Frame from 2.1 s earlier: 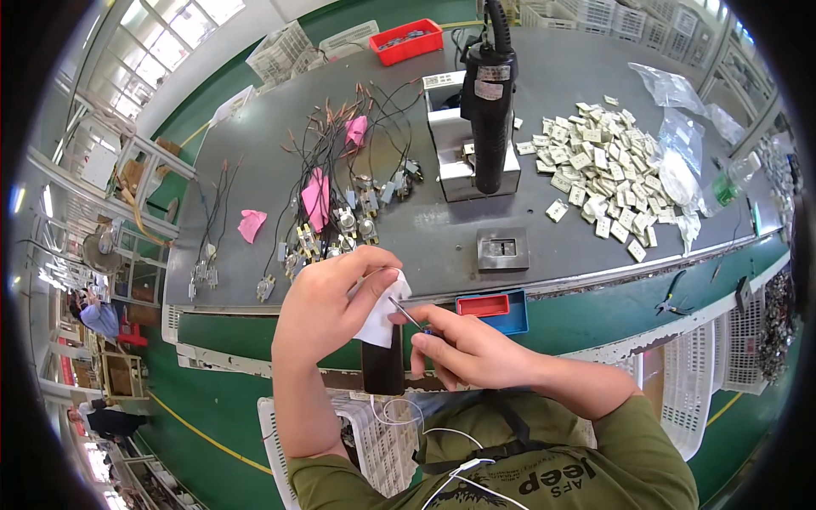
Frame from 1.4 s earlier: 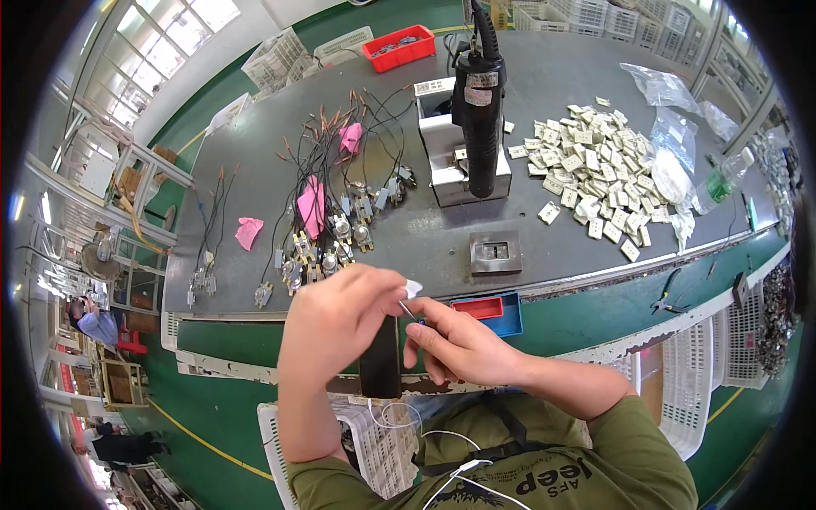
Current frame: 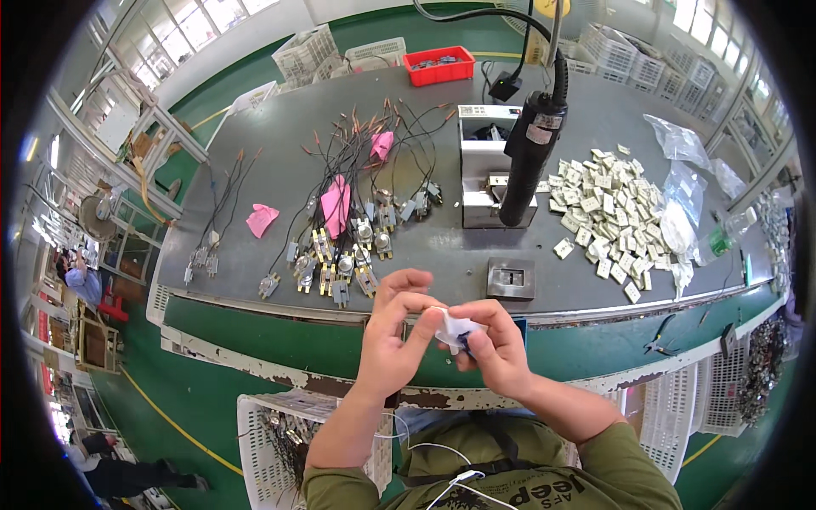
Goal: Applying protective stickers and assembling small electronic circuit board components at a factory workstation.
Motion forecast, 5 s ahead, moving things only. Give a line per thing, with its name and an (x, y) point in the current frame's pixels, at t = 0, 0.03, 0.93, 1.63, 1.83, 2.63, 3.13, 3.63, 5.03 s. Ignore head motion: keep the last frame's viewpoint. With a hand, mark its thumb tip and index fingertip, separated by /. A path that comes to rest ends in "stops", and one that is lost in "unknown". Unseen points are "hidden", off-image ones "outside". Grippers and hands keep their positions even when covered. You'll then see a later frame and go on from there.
white cloth wipe: (453, 329) (453, 329) (461, 341) (476, 326) (474, 326) (502, 329) (499, 329) (507, 332) (453, 368)
small blue-handled screwdriver: (464, 339) (463, 340) (486, 349) (506, 333) (506, 333) (525, 327) (509, 326) (524, 328) (492, 366)
gray thermostat component with black wire: (366, 279) (366, 279) (366, 279) (352, 309) (347, 322) (396, 384) (389, 377) (403, 383) (427, 375)
left hand: (440, 316)/(438, 309) (443, 318)/(441, 310) (444, 340)/(444, 328) (356, 278)/(355, 268) (348, 286)/(360, 282) (415, 398)/(396, 357) (405, 390)/(387, 365) (437, 391)/(426, 357) (442, 403)/(418, 363)
right hand: (470, 339)/(452, 312) (469, 336)/(452, 311) (467, 351)/(459, 341) (487, 335)/(486, 329) (485, 334)/(484, 329) (517, 330)/(518, 326) (508, 325)/(510, 323) (517, 329)/(521, 326) (473, 377)/(465, 370)

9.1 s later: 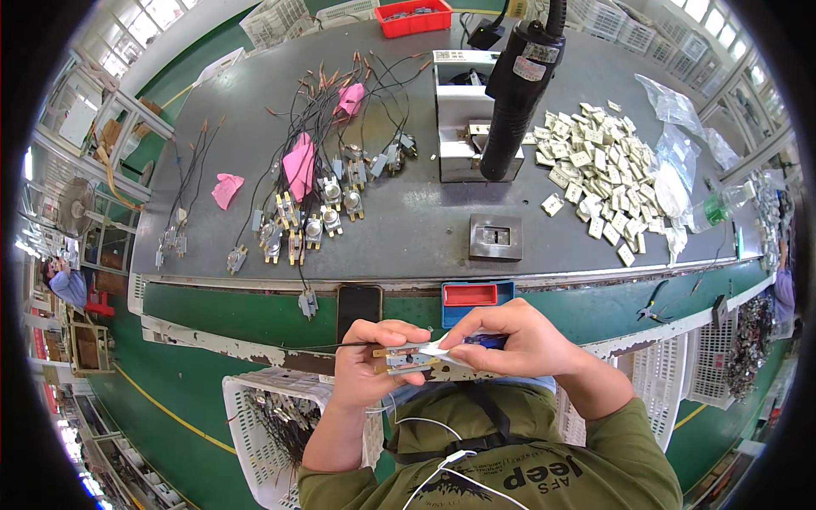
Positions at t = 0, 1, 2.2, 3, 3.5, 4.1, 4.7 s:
white cloth wipe: (436, 348) (441, 354) (438, 360) (440, 357) (441, 356) (507, 315) (500, 310)
small blue-handled screwdriver: (482, 340) (486, 346) (485, 350) (485, 345) (486, 346) (534, 307) (524, 302)
gray thermostat component with black wire: (405, 360) (406, 354) hidden (407, 359) (409, 358) (213, 359) (246, 414)
right hand: (461, 357)/(450, 348) (464, 359)/(454, 350) (461, 364)/(449, 356) (461, 362)/(452, 356) (463, 361)/(453, 354) (512, 312)/(511, 309) (509, 305)/(508, 303)

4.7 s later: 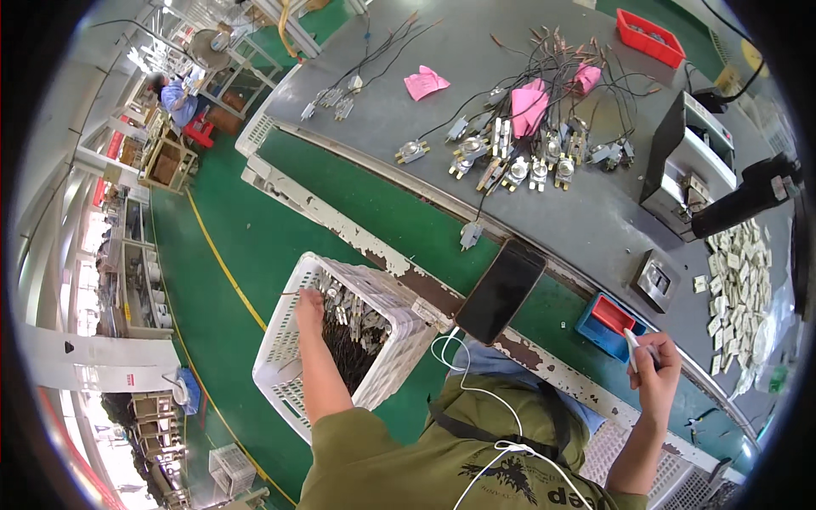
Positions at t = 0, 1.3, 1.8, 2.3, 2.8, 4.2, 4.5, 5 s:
white cloth wipe: (632, 347) (619, 317) (620, 308) (632, 312) (630, 302) (631, 299) (628, 303) (613, 300)
small blue-handled screwdriver: (653, 353) (629, 344) (645, 326) (663, 327) hidden hidden hidden (645, 290)
left hand: (303, 280)/(320, 286) (610, 304)/(612, 297) (612, 303)/(614, 295) (608, 287)/(619, 284) (609, 266)/(615, 266) (625, 268)/(613, 266) (633, 264)/(621, 258) (630, 279)/(621, 270)
right hand: (642, 347)/(641, 345) (600, 357)/(651, 286) (621, 327)/(634, 300) (643, 321)/(652, 324) (652, 317)/(651, 323) (654, 298)/(641, 303) (662, 300)/(646, 307) (639, 298)/(625, 298)

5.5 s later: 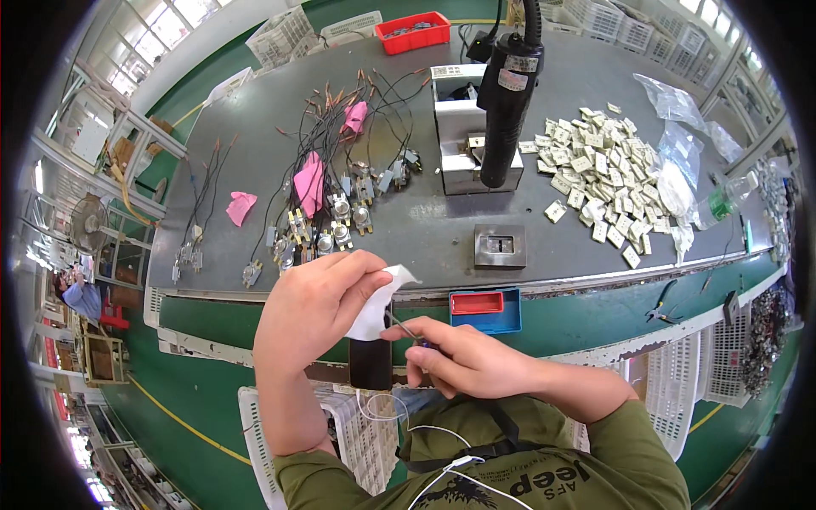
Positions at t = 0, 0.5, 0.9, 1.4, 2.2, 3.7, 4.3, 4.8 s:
white cloth wipe: (380, 302) (390, 293) (401, 297) (422, 304) (447, 310) (473, 308) (479, 303) (491, 306)
small blue-handled screwdriver: (421, 342) (405, 332) (407, 327) hidden hidden (502, 311) (513, 303) (507, 301)
gray thermostat component with black wire: (312, 315) (312, 315) (312, 315) (312, 315) (312, 315) (294, 313) (264, 374) (363, 356)
left hand: (384, 276)/(374, 270) (389, 277)/(377, 270) (398, 291)/(387, 280) (387, 317)/(379, 286) (433, 308)/(426, 303) (315, 305)/(310, 299) (277, 379)/(266, 348) (385, 378)/(350, 343)
right hand: (417, 352)/(389, 336) (402, 344)/(379, 334) (403, 338)/(384, 331) (416, 329)/(398, 306) (448, 325)/(428, 285) (485, 316)/(480, 309) (493, 314)/(489, 301) (504, 304)/(501, 299)

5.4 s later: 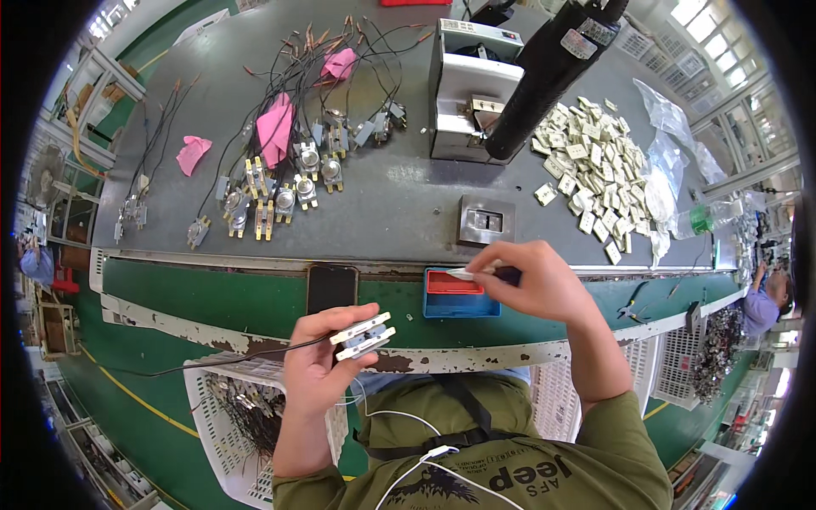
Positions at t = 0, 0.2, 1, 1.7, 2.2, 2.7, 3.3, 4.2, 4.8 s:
white cloth wipe: (462, 274) (442, 326) (426, 344) stops
small blue-handled screwdriver: (504, 273) (499, 317) (478, 333) (482, 331) (483, 326) (475, 331) (480, 331) stops
gray thermostat component with black wire: (363, 337) (388, 335) (396, 356) (396, 356) (394, 354) (386, 355) (388, 354) (391, 354) hidden
left hand: (375, 361)/(344, 320) (395, 362)/(371, 319) (409, 381)/(388, 339) (408, 379)/(388, 337) (407, 378)/(388, 336) (402, 378)/(378, 338) unknown
right hand: (486, 280)/(481, 274) (475, 328)/(464, 318) (451, 346)/(442, 339) stops

